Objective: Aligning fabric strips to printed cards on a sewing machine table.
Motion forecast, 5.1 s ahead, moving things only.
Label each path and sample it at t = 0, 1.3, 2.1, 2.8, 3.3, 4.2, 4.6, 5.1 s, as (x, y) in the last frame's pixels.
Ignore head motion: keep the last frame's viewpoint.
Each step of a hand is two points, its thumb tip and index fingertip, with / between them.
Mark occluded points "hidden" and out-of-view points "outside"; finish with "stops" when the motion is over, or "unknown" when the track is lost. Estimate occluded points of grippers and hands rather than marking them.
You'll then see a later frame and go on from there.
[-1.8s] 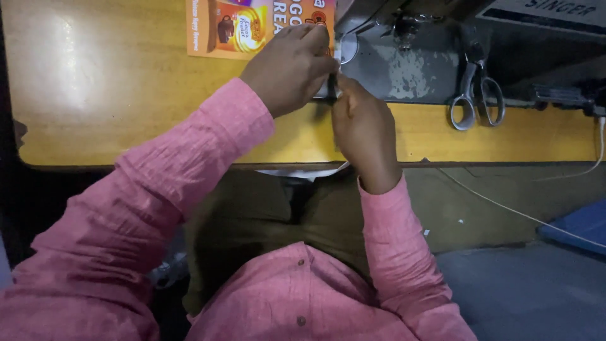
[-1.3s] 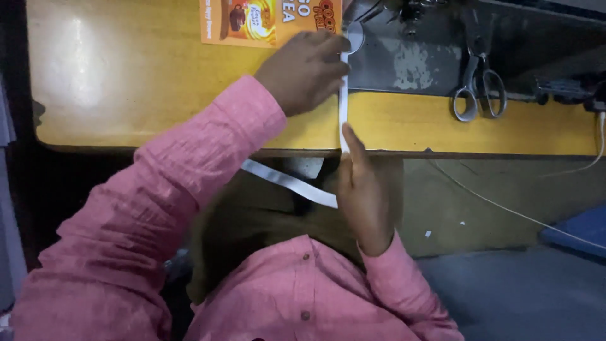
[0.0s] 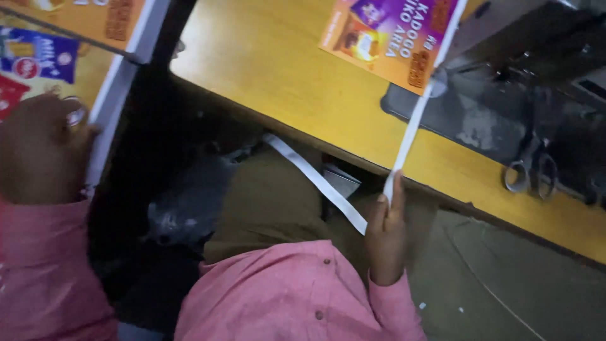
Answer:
orange and purple printed card: (393, 33) (393, 33) (393, 33) (393, 33) (381, 41) (401, 43) stops
yellow biscuit advert card: (52, 83) (340, 115) (356, 133) (362, 129) (359, 128) (361, 127) (361, 123) (363, 119)
white fabric strip: (395, 172) (400, 180) (403, 176) (400, 174) (399, 170) (402, 172) (402, 166) (404, 161)
left hand: (94, 127)/(79, 123) (402, 136)/(397, 134) (398, 158)/(404, 144) (410, 105)/(439, 92) (417, 82)/(429, 71) (404, 126)/(411, 116) (403, 132)/(430, 118) (412, 150)/(416, 124)
right hand: (383, 200)/(398, 175) (395, 193)/(406, 168) stops

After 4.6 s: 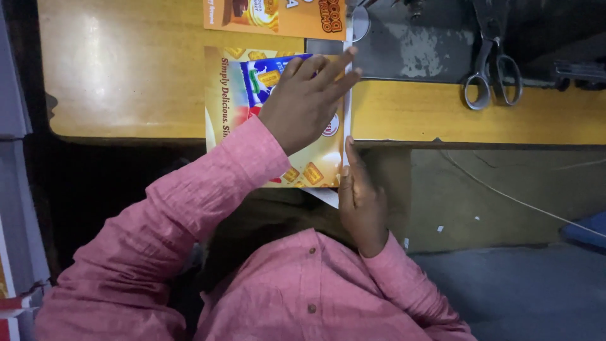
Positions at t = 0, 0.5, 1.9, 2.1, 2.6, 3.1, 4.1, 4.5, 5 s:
yellow biscuit advert card: (276, 117) (278, 111) (275, 76) (277, 61) (275, 26) outside (269, 23) (274, 4) (274, 4)
white fabric strip: (347, 137) (348, 130) (347, 139) (347, 142) (349, 123) (350, 85) (352, 137) (349, 138) (350, 141)
left hand: (335, 99)/(356, 74) (352, 114)/(346, 84) (354, 128)/(347, 98) (354, 124)/(349, 93) (343, 107)/(343, 97) (338, 69)/(342, 63) (356, 87)/(348, 72) (349, 94)/(351, 84) (356, 118)/(346, 94)
right hand: (347, 174)/(349, 144) (349, 170)/(349, 137) (346, 177)/(346, 146) (347, 167)/(345, 135) (352, 132)/(345, 108) (355, 90)/(347, 66) (358, 181)/(354, 147) (350, 181)/(349, 148) (352, 177)/(352, 147)

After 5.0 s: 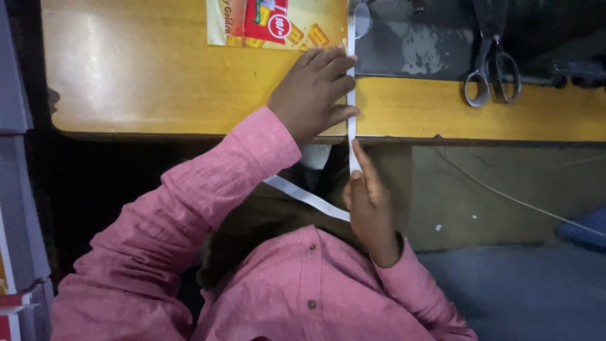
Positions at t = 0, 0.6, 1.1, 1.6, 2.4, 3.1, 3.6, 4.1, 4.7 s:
red soy sauce advert card: (11, 329) (11, 329) (11, 329) (11, 329) outside (254, 154) (273, 116) (278, 100) (279, 97)
white fabric strip: (352, 137) (349, 134) (349, 129) (352, 135) (349, 151) (359, 148) (358, 147) (358, 146) (354, 137)
left hand: (358, 114)/(348, 91) (359, 124)/(347, 99) (353, 103)/(350, 77) (101, 238)/(37, 213) outside (336, 128)/(332, 91) (337, 103)/(325, 67) (341, 93)/(343, 76) (348, 95)/(357, 79)
right hand: (356, 172)/(355, 142) (351, 170)/(348, 138) (352, 159)/(352, 128) (357, 167)/(358, 140) (353, 176)/(354, 143) (364, 166)/(364, 137) (364, 168)/(360, 140) (363, 172)/(362, 142) (354, 176)/(353, 148)

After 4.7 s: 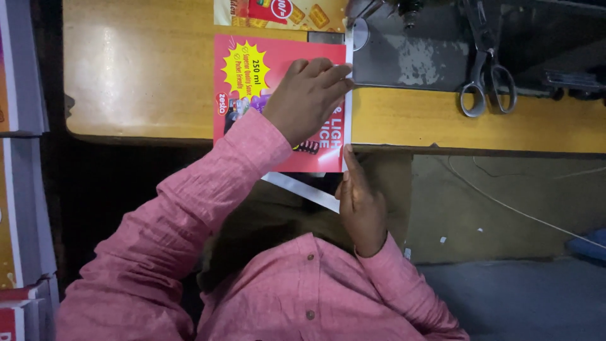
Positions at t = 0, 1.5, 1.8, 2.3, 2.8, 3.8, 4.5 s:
red soy sauce advert card: (282, 104) (279, 79) (279, 73) (278, 42) (280, 19) (281, 24) (279, 12)
white fabric strip: (347, 140) (345, 141) (345, 144) (348, 129) (349, 92) (351, 134) (345, 141)
left hand: (343, 100)/(352, 86) (349, 102)/(343, 87) (354, 141)/(349, 117) (341, 111)/(345, 107) (340, 75)/(342, 73) (357, 99)/(345, 82) (361, 128)/(350, 104)
right hand: (347, 178)/(346, 151) (347, 173)/(348, 144) (346, 173)/(343, 143) (353, 134)/(346, 114) (357, 99)/(347, 81) (355, 174)/(353, 141) (345, 177)/(341, 142)

